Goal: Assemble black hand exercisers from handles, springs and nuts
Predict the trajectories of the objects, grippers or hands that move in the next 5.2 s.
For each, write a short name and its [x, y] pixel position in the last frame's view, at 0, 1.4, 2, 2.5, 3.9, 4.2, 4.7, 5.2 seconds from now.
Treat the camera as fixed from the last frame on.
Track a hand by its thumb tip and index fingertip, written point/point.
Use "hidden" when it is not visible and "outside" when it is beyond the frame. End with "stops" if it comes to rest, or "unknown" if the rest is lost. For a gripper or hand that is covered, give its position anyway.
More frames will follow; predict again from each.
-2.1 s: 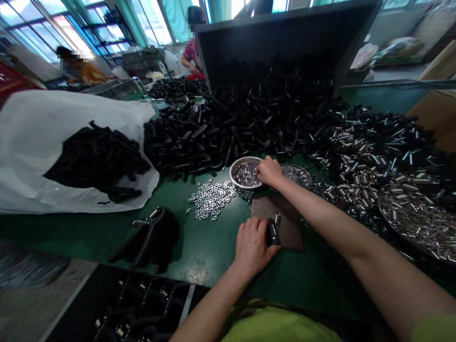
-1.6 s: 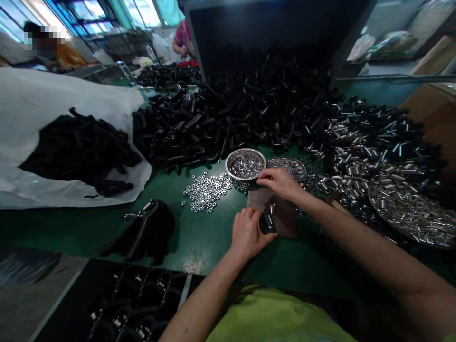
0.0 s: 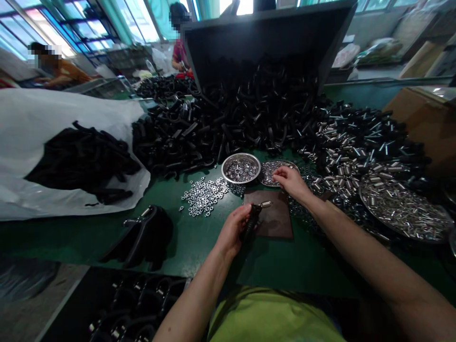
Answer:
black exerciser handle with fitted spring: [252, 219] [261, 219] [262, 218] [262, 217] [287, 228] [286, 226] [277, 241] [271, 249]
black hooked exerciser handle: hidden hidden hidden hidden [199, 172] [227, 192] [250, 225] [253, 228]
wooden-handled hammer: hidden [361, 232] [327, 207] [308, 211] [355, 233] stops
left hand: [251, 206]/[255, 206] [268, 231]/[257, 213] [269, 232]/[257, 213] [269, 232]/[258, 213] [199, 168]/[201, 163] [226, 189]/[232, 180] [280, 242]/[261, 220] [280, 243]/[266, 217]
right hand: [273, 177]/[271, 177] [338, 220]/[345, 219] [312, 205]/[306, 187] [303, 217]/[293, 194] [278, 214]/[277, 215] [286, 202]/[281, 205] [277, 225]/[276, 231] [279, 236]/[274, 234]

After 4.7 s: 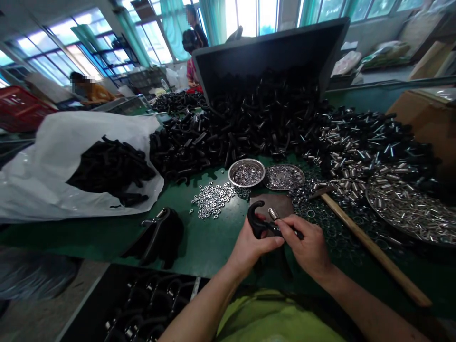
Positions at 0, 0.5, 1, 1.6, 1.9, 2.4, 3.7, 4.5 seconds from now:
black exerciser handle with fitted spring: [281, 242] [276, 250] [274, 244] [275, 248] [277, 240] stops
black hooked exerciser handle: [255, 226] [258, 229] [255, 232] [260, 239] [262, 226] [257, 234] [260, 226] [260, 224]
wooden-handled hammer: [362, 237] [362, 237] [362, 237] [362, 237] [362, 237] [362, 237] [362, 237] [352, 227]
left hand: [282, 239]/[265, 220] [283, 240]/[270, 217] [276, 244]/[258, 207] [281, 251]/[266, 214] [276, 227]/[270, 205] [245, 182]/[243, 179] [266, 219]/[265, 221] [257, 236]/[269, 219]
right hand: [279, 223]/[279, 229] [281, 234]/[277, 232] [267, 221]/[267, 227] [270, 230]/[270, 230] [269, 217]/[277, 219] [245, 177]/[248, 174] [271, 208]/[263, 207] [329, 212]/[331, 200]

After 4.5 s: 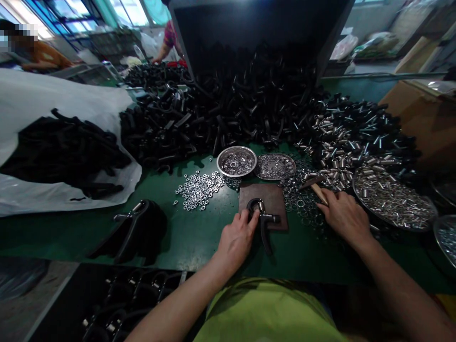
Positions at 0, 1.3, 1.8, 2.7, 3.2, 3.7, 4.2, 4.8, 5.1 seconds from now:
black exerciser handle with fitted spring: [264, 229] [251, 216] [250, 216] [250, 216] [250, 215] [250, 214] [249, 220] [247, 220] [252, 212]
black hooked exerciser handle: [250, 214] [267, 221] stops
wooden-handled hammer: [342, 217] [356, 199] [356, 199] [356, 199] [356, 199] [356, 215] [311, 220] [314, 224] [322, 230]
left hand: [247, 227]/[260, 210] [273, 229]/[270, 217] [265, 168]/[263, 170] [262, 174]/[258, 175] [264, 208]/[261, 208] [266, 209]/[262, 207] [267, 208]/[260, 207] [267, 207]/[260, 207] [265, 212]/[258, 202]
right hand: [318, 202]/[320, 190] [290, 177]/[285, 173] [273, 167]/[271, 167] [268, 194]/[266, 195] [267, 196]/[262, 193] [337, 201]/[336, 189] [298, 209]/[285, 193] [299, 213]/[289, 198] [315, 222]/[304, 200]

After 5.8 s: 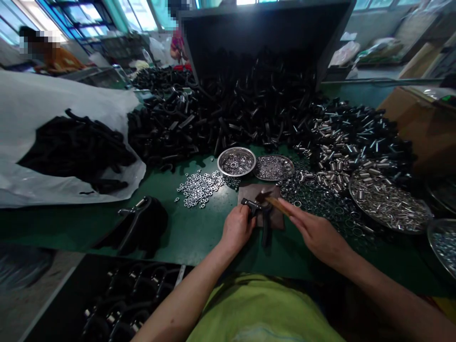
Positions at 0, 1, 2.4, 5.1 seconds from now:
black exerciser handle with fitted spring: [249, 210] [125, 218] hidden hidden
black hooked exerciser handle: [266, 223] [143, 220] hidden hidden
wooden-handled hammer: [299, 220] [347, 218] stops
stack of assembled black hand exercisers: [138, 226] [138, 226] [186, 226] hidden
left hand: [252, 218]/[251, 217] [121, 217]/[119, 218] [191, 231]/[190, 223] [219, 152]/[218, 150]
right hand: [294, 219]/[281, 198] [288, 204]/[280, 191] [170, 259]/[188, 206] unknown

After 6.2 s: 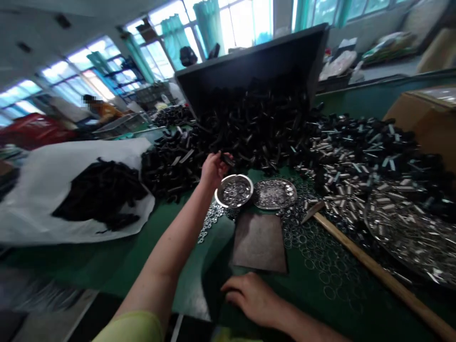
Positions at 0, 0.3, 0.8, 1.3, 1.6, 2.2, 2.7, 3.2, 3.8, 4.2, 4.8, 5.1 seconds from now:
black plastic exerciser handle: [222, 160] [174, 214] [184, 232] [185, 231] [186, 233] [192, 248] [192, 257] [209, 299] [240, 296] [245, 290] [235, 298] [238, 293]
silver metal spring: hidden hidden hidden hidden hidden [268, 261] [249, 279] [240, 288] [245, 279] [245, 271] [245, 263] [242, 256]
left hand: [224, 153]/[227, 155] [188, 207]/[190, 206] [192, 231]/[188, 231] [194, 232]/[191, 231] [194, 234]/[192, 229] [196, 247]/[195, 246] [205, 255]/[204, 249] [235, 297]/[236, 290] [260, 293]/[257, 290] [261, 294]/[257, 284] [243, 275]/[252, 281] [242, 265]/[254, 276]
right hand: [231, 297]/[221, 293] [225, 299]/[217, 299] [242, 290]/[233, 285] [331, 186]/[326, 184] [330, 178]/[331, 174] [263, 267]/[266, 254] [243, 288]/[246, 274] [238, 287]/[242, 276] [243, 281]/[238, 278] [247, 293]/[235, 294] [294, 241]/[292, 241] [298, 236]/[299, 236]

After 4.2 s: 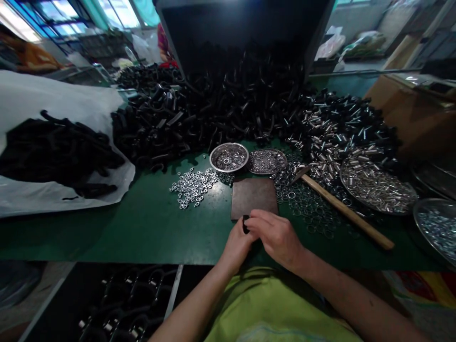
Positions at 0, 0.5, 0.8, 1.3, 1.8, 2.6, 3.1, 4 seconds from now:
black plastic exerciser handle: [247, 231] [241, 234] [242, 232] [245, 230] [248, 220] [234, 219] [236, 221] [234, 210]
silver metal spring: [250, 211] [248, 208] [243, 204] [243, 204] [249, 200] [226, 196] [229, 195] [236, 191]
black adjusting knob with screw: hidden hidden hidden hidden hidden [312, 137] [244, 205] [248, 205]
left hand: [262, 230]/[256, 226] [248, 215]/[254, 222] [246, 209]/[254, 220] [241, 202]/[257, 217] [256, 211]/[258, 220] [231, 197]/[234, 204] [234, 201]/[236, 206] [242, 202]/[235, 200]
right hand: [254, 225]/[244, 227] [284, 195]/[282, 196] [287, 191]/[288, 191] [258, 206]/[257, 211] [252, 210]/[245, 215] [306, 140]/[307, 135] [245, 206]/[246, 207] [249, 200]/[247, 202]

